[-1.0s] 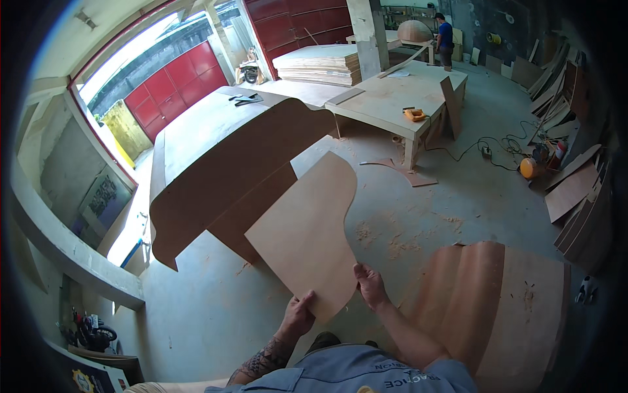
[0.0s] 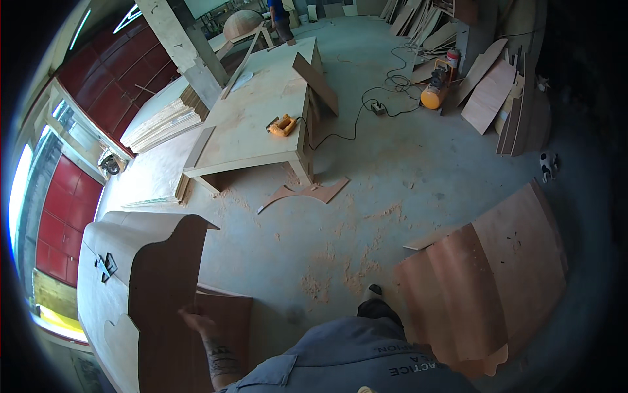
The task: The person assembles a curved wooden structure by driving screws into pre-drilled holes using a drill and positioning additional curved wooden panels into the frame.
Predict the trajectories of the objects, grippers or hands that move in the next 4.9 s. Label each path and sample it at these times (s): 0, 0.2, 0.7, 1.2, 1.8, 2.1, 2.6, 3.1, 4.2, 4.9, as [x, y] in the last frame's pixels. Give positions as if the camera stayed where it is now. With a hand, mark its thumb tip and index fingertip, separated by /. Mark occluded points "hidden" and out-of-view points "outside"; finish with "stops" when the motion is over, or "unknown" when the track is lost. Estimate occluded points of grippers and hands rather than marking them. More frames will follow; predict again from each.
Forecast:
rectangular plywood sheet: [315, 84] [315, 84] [315, 84] [315, 84] [315, 84] [315, 84] [315, 84] [328, 157] [405, 185] [333, 279]
left hand: [180, 313]/[189, 311] [297, 299]/[299, 301] [292, 239]/[294, 232] [319, 135]/[318, 139] [307, 96]/[305, 96] [291, 82]/[276, 78] [334, 61]/[331, 64] [363, 50]/[362, 56] [445, 140]/[429, 152] [404, 231]/[405, 229]
right hand: [413, 339]/[412, 344] [415, 267]/[415, 272] [414, 207]/[415, 212] [392, 197]/[388, 208] [423, 105]/[424, 113] [395, 153]/[391, 163] [378, 114]/[380, 125] [358, 152]/[356, 161] [337, 208]/[342, 212] [303, 267]/[306, 271]

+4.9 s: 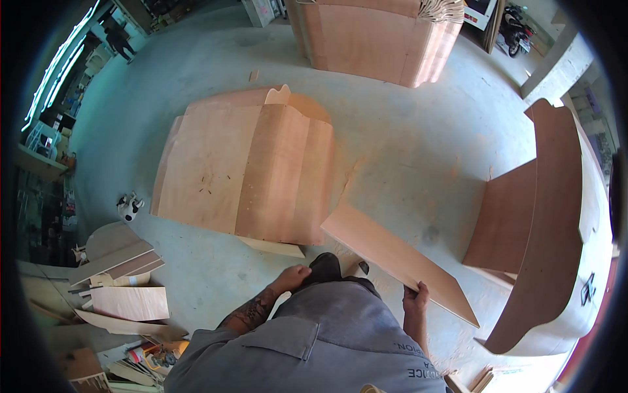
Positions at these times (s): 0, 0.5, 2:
rectangular plywood sheet: [397, 259] [397, 170] [321, 29]
left hand: [310, 271]/[307, 272] [305, 155]/[335, 161] [311, 19]/[316, 23]
right hand: [421, 281]/[419, 276] [428, 194]/[424, 191] [362, 48]/[358, 41]

